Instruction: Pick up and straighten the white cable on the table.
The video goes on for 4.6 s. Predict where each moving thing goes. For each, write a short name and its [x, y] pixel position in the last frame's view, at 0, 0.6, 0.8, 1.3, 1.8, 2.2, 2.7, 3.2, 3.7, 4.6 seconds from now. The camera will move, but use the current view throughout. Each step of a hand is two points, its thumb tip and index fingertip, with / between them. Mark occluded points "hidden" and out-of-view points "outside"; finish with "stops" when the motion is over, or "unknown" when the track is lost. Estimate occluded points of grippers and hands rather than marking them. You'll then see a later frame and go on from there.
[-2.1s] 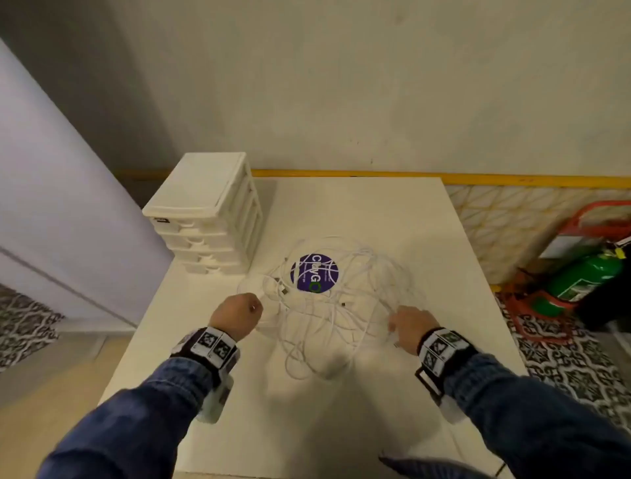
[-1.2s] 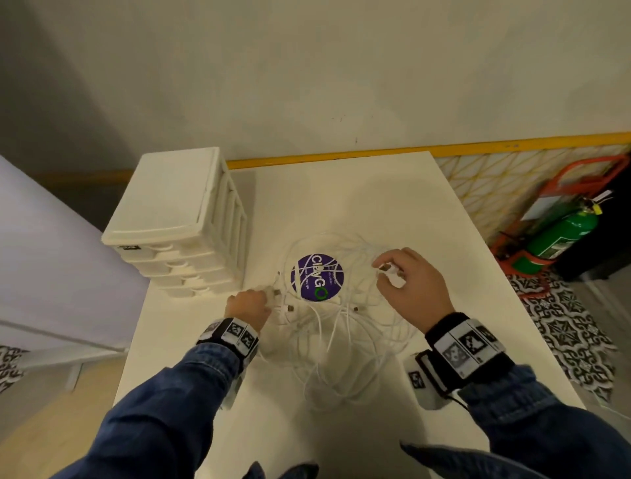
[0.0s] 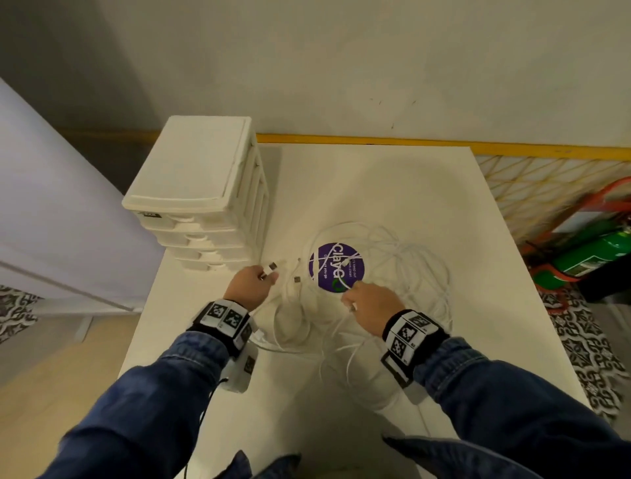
white USB cable bunch: [370, 296] [367, 300] [370, 299] [371, 299] [369, 291] [376, 296] [342, 320] [368, 329] [400, 334] [435, 371]
left hand: [276, 272]/[268, 288] [261, 343]/[256, 323] [265, 328]/[259, 321] [261, 330]/[251, 321] [253, 257]/[243, 258] [260, 221]/[255, 233] [280, 217]/[285, 231] [347, 190]/[353, 200] [402, 215]/[402, 223] [435, 244]/[432, 271]
right hand: [356, 308]/[346, 312] [296, 296]/[311, 291] [312, 295]/[313, 297] [307, 297]/[317, 296] [331, 297]/[335, 298] [319, 302]/[330, 300] [326, 229]/[325, 229] [387, 228]/[373, 217] [408, 240]/[394, 229] [420, 283]/[417, 256]

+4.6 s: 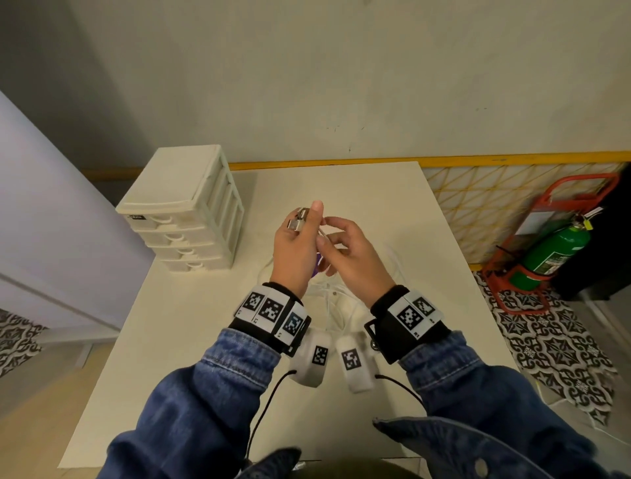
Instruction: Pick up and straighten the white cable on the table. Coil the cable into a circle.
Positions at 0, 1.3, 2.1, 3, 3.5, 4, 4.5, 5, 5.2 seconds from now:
white USB cable bunch: [335, 301] [300, 283] [329, 276] [314, 259] [324, 263] [317, 253] [308, 263] [322, 254] [311, 250]
left hand: [319, 204]/[323, 225] [235, 181]/[246, 194] [291, 214]/[287, 239] [226, 163]/[228, 147] [314, 230]/[297, 262] [239, 177]/[241, 200] [289, 198]/[276, 224] [202, 153]/[203, 180] [253, 173]/[246, 196]
right hand: [320, 237]/[323, 222] [309, 246]/[311, 261] [305, 201]/[300, 201] [286, 292]/[291, 292] [314, 230]/[321, 235] [349, 259]/[349, 254] [295, 236]/[296, 211] [354, 285]/[363, 268] [336, 245]/[361, 202]

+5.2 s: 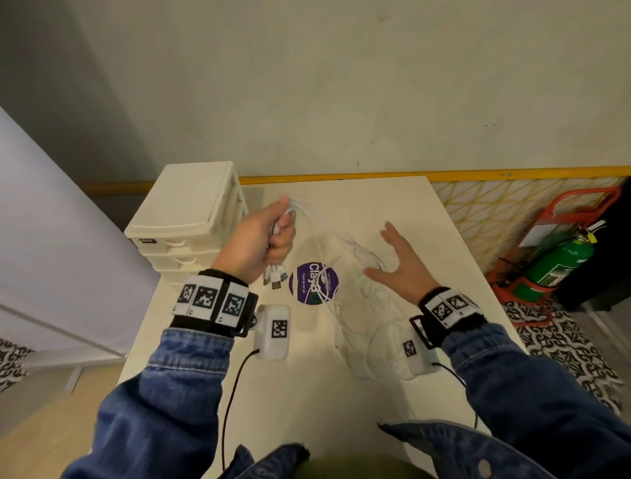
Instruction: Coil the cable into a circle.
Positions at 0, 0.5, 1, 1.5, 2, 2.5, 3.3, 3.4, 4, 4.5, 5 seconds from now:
white USB cable bunch: [350, 281] [325, 268] [313, 288] [344, 286] [332, 264] [236, 209] [331, 255] [326, 249] [320, 238] [313, 233] [319, 247]
left hand: [284, 198]/[280, 224] [283, 194]/[286, 218] [241, 167]/[259, 181] [335, 239]/[337, 278] [321, 182]/[337, 202] [261, 187]/[267, 190] [338, 257]/[316, 272] [331, 239]/[319, 263] [316, 225]/[309, 250] [303, 222]/[300, 246] [323, 212]/[335, 238]
right hand: [364, 269]/[387, 224] [331, 245]/[333, 254] [306, 304]/[312, 306] [339, 243]/[342, 241] [333, 245]/[333, 247] [304, 282]/[315, 291] [357, 267]/[369, 269] [354, 275]/[367, 273] [339, 253]/[332, 227] [330, 253]/[335, 222] [340, 251]/[338, 255]

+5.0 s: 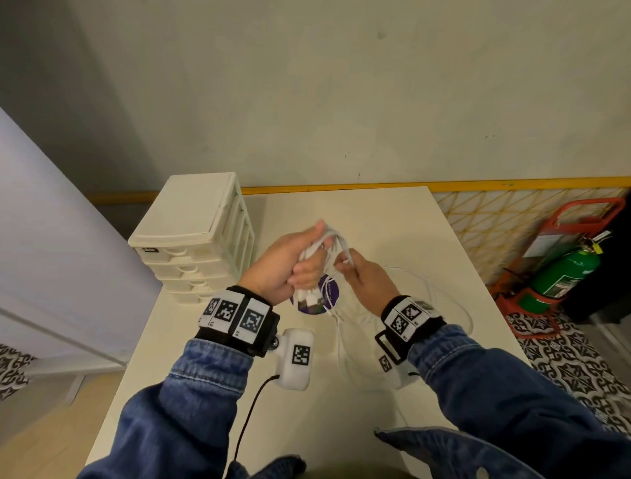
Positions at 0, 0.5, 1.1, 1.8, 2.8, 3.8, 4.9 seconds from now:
white USB cable bunch: [317, 257] [265, 228] [287, 271] [321, 263] [241, 229] [309, 256] [325, 273]
left hand: [320, 222]/[331, 248] [300, 215]/[284, 204] [326, 275]/[310, 294] [333, 248]/[345, 250] [285, 221]/[262, 212] [307, 216]/[327, 216] [348, 270]/[323, 296]
right hand: [339, 261]/[337, 265] [293, 282]/[293, 274] [329, 295]/[332, 292] [348, 264]/[342, 276] [311, 281]/[304, 281] [327, 285]/[312, 268] [337, 248]/[328, 236]

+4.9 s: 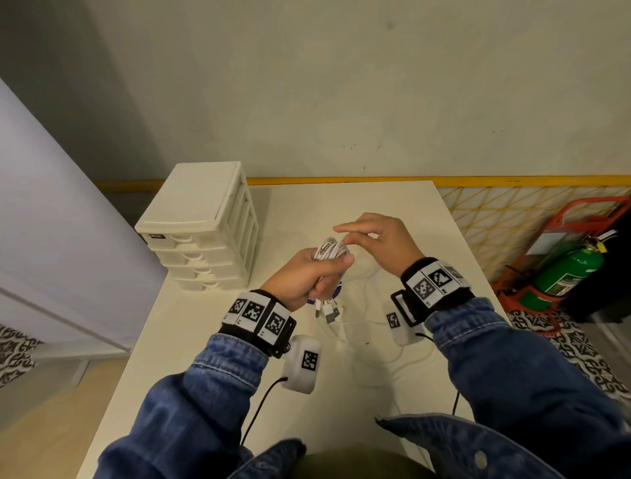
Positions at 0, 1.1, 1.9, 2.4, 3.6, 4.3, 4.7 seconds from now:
white USB cable bunch: [329, 262] [298, 246] [312, 263] [318, 267] [291, 252] [334, 272] [318, 242]
left hand: [353, 258]/[328, 284] [287, 208]/[304, 194] [327, 241]/[340, 270] [342, 260]/[347, 274] [321, 230]/[317, 278] [359, 253]/[361, 280] [320, 211]/[339, 226]
right hand: [342, 238]/[333, 225] [331, 290]/[327, 298] [329, 236]/[323, 235] [334, 241]/[320, 235] [315, 270]/[326, 254] [350, 256]/[339, 268] [346, 261]/[339, 281]

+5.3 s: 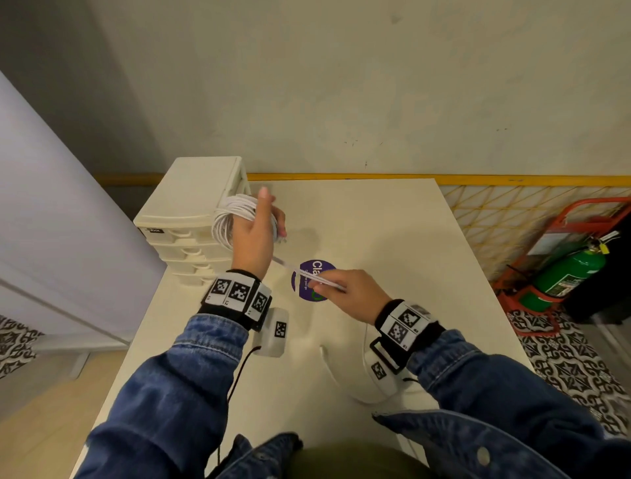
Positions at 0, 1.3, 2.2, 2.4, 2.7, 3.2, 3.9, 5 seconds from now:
white USB cable bunch: [242, 217] [326, 255] [261, 226] [286, 254] [321, 263] [315, 251] [252, 213] [325, 291]
left hand: [262, 189]/[280, 209] [346, 239]/[344, 256] [312, 228]/[301, 233] [322, 234]/[311, 287] [348, 272]/[340, 290] [340, 235]/[342, 260] [291, 195]/[279, 192] [344, 234]/[353, 303]
right hand: [316, 286]/[311, 287] [331, 247]/[331, 247] [309, 279]/[311, 291] [319, 258]/[318, 261] [337, 234]/[333, 235] [339, 244]/[334, 249] [308, 289]/[296, 275] [326, 262]/[309, 260]

